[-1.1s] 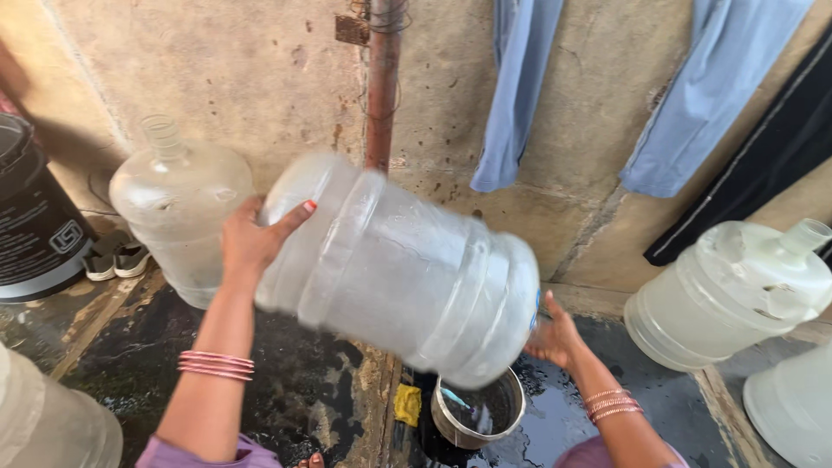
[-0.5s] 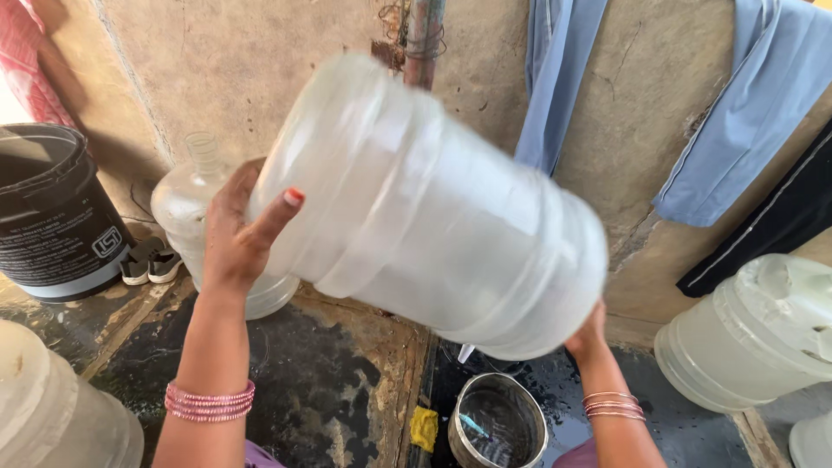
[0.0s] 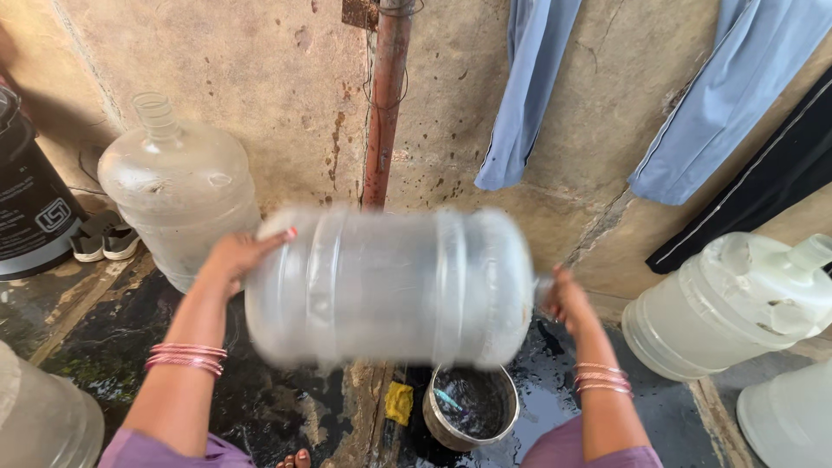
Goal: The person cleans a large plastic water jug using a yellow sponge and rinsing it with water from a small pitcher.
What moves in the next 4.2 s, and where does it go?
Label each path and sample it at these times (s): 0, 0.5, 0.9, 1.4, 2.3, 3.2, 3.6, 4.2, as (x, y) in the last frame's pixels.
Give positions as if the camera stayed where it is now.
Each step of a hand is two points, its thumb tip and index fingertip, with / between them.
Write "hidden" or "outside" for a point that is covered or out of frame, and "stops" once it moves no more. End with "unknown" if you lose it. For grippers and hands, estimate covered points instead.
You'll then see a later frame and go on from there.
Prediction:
large clear plastic water jug: (390, 286) (432, 208) (412, 282) (423, 234) (396, 237) (371, 269) (384, 257) (358, 312)
left hand: (288, 236)/(255, 252) (319, 226)/(280, 171) (324, 222)/(285, 239) (319, 216)/(281, 187) (289, 209)/(260, 192) (263, 223)/(223, 227) (236, 201)/(238, 218) (276, 248)/(226, 269)
right hand: (561, 263)/(546, 288) (616, 257)/(587, 245) (577, 273)/(565, 300) (591, 275)/(577, 279) (583, 267)/(559, 271) (546, 261)/(526, 281) (566, 249)/(550, 264) (513, 300)/(501, 332)

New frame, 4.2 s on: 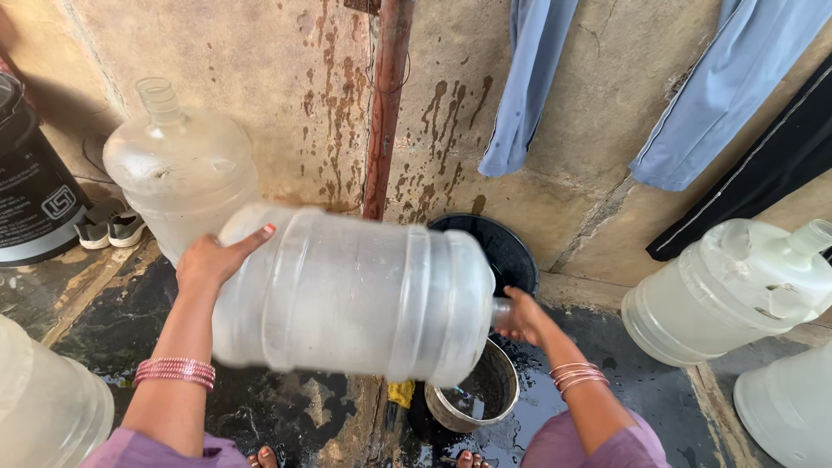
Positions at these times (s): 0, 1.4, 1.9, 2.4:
large clear plastic water jug: (354, 296) (364, 156) (364, 143) (384, 156)
right hand: (508, 286)/(496, 317) (373, 267)/(350, 250) (374, 256)/(351, 238) (375, 272)/(351, 254)

